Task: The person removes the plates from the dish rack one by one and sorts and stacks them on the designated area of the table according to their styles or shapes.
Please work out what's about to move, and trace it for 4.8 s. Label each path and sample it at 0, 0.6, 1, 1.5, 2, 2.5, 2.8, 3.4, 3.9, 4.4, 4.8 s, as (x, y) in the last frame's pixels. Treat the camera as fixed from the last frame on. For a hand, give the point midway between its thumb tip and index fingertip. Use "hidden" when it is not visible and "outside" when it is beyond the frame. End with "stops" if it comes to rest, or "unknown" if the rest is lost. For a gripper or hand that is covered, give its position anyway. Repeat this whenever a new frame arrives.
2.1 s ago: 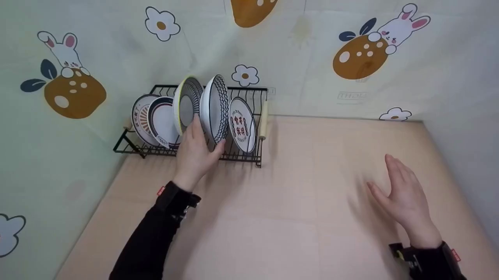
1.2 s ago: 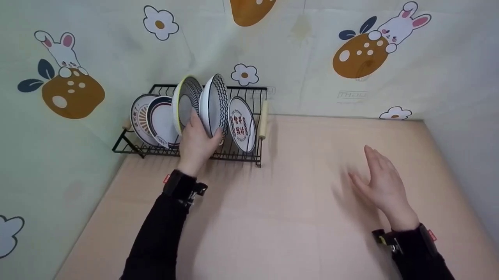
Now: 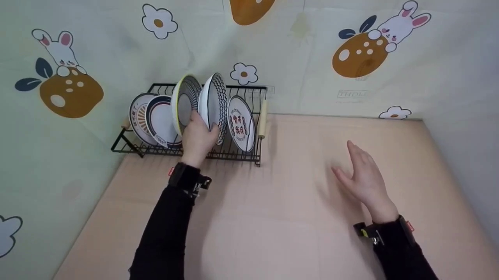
white deep plate with black zigzag border: (214, 107) (214, 108) (214, 108) (212, 106) (208, 93) (209, 85) (216, 86) (244, 100) (267, 116) (281, 128) (292, 136)
left hand: (204, 121) (204, 126) (203, 126) (199, 126) (194, 118) (193, 115) (199, 116) (220, 123) (243, 137) (253, 146) (262, 150)
right hand: (339, 157) (332, 157) (327, 156) (324, 153) (322, 151) (318, 147) (319, 145) (319, 144) (318, 144) (315, 145) (321, 148)

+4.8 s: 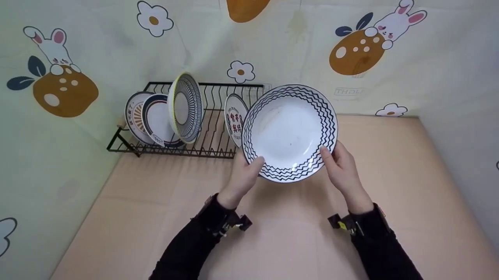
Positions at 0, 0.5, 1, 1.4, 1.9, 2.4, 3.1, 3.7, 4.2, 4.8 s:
white deep plate with black zigzag border: (289, 134) (297, 138) (313, 141) (328, 141) (343, 143) (360, 143) (378, 149) (388, 151) (392, 153) (391, 154)
left hand: (260, 148) (268, 148) (271, 149) (256, 148) (240, 142) (222, 139) (202, 134) (183, 129) (171, 126) (166, 122)
right hand: (318, 146) (327, 147) (344, 150) (358, 155) (372, 159) (386, 163) (402, 169) (411, 173) stops

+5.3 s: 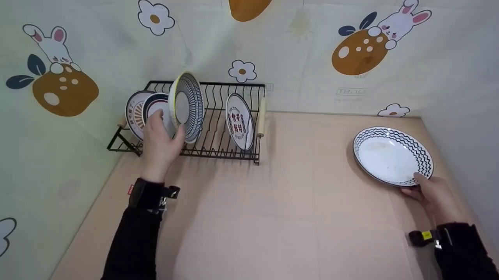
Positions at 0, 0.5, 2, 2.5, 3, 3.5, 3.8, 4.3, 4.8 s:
right hand: (412, 180) (423, 179) (433, 161) (427, 160) (420, 157) (409, 155) (402, 153) (393, 151) (385, 149)

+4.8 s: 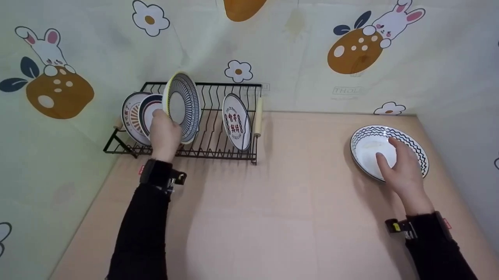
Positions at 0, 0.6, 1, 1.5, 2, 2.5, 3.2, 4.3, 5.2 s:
yellow-rimmed plate with blue radial stripes: (182, 107) (175, 105) (173, 94) (176, 86) (187, 85) (207, 88) (240, 102) (275, 120) (296, 135)
left hand: (164, 121) (156, 117) (151, 111) (154, 106) (163, 104) (183, 107) (210, 116) (243, 129) (261, 140)
right hand: (382, 148) (374, 147) (370, 146) unknown

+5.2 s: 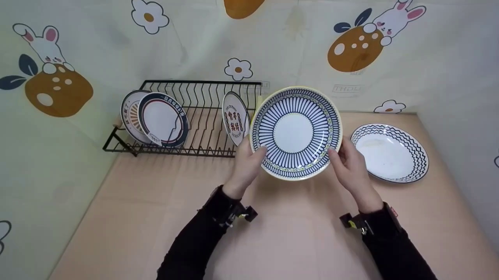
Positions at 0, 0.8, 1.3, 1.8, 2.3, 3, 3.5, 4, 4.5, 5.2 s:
yellow-rimmed plate with blue radial stripes: (296, 133) (305, 137) (312, 140) (323, 141) (331, 142) (345, 144) (355, 146) (364, 147) (374, 149) (387, 150)
left hand: (261, 138) (272, 140) (280, 143) (275, 151) (262, 150) (238, 141) (228, 138) (223, 136) (219, 135) (217, 133)
right hand: (327, 143) (335, 145) (343, 146) (354, 147) (362, 149) (375, 154) (384, 157) (396, 160) (406, 162) (421, 165)

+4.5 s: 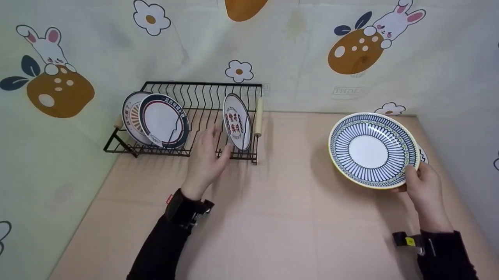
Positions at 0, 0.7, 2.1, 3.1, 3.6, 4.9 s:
yellow-rimmed plate with blue radial stripes: (374, 151) (387, 152) (400, 159) (399, 158) (397, 157) (390, 155)
left hand: (220, 136) (218, 135) (219, 129) (220, 125) (225, 124) (226, 122)
right hand: (406, 165) (421, 168) (433, 179) (429, 178) (427, 177) (429, 164)

